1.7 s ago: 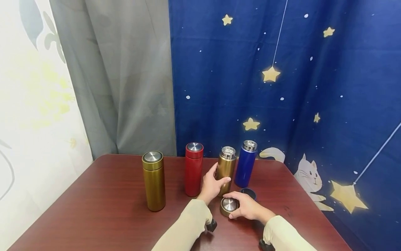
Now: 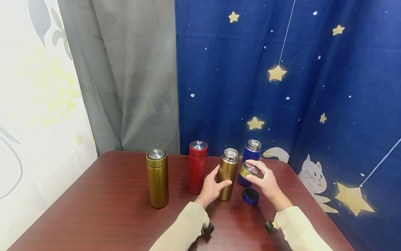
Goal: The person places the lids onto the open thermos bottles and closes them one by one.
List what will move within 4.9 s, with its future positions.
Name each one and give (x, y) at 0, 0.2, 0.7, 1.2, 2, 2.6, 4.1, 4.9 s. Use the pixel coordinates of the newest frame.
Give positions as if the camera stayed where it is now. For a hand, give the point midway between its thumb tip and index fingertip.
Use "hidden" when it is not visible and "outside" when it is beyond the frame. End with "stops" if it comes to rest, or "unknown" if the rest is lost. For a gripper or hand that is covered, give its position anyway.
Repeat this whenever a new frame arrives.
gold thermos lid with silver top: (249, 172) (249, 166) (248, 158) (240, 153) (235, 150) (232, 152) stops
right hand: (244, 169) (243, 165) (242, 157) (236, 151) (229, 148) (225, 151) (228, 154) (227, 155)

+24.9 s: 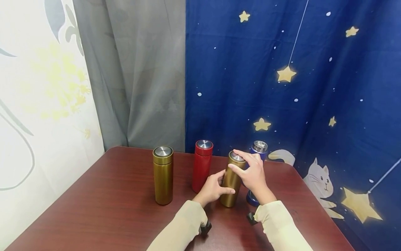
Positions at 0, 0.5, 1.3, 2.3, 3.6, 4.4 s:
left hand: (229, 180) (231, 180) (229, 177) (225, 175) (256, 179) (250, 164)
right hand: (228, 159) (227, 157) (227, 155) (251, 180) (251, 198) (251, 199)

